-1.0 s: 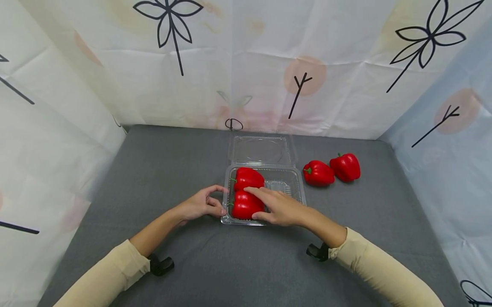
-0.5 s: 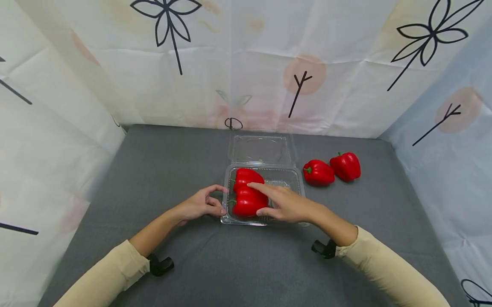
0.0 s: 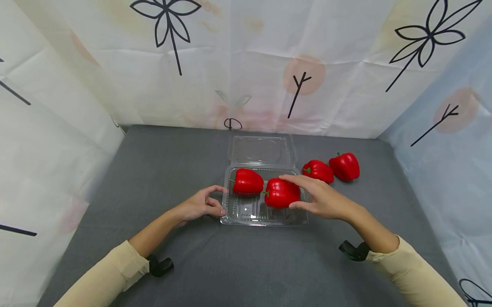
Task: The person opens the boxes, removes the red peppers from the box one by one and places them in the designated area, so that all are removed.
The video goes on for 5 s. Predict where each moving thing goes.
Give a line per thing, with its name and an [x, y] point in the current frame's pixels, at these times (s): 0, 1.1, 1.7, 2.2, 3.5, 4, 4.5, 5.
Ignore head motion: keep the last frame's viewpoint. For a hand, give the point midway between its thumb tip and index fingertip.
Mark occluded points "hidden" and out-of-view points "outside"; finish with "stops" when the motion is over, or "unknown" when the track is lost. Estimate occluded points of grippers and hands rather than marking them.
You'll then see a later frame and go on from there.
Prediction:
red bell pepper: [282, 194] [345, 183] [352, 192] stops
right hand: [283, 195] [350, 186] [358, 193] [360, 191] [297, 176] [263, 180] [250, 182] [245, 183]

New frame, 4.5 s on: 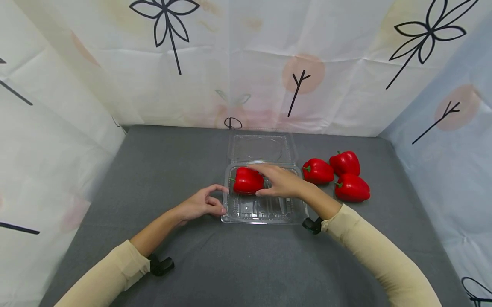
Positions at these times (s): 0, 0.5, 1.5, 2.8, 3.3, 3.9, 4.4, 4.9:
red bell pepper: [248, 181] [247, 182] [265, 182] [317, 175] [329, 177] [331, 186] [327, 195] [326, 196]
right hand: [250, 181] [245, 182] [264, 183] [319, 176] [332, 179] [335, 189] [331, 196] [328, 198]

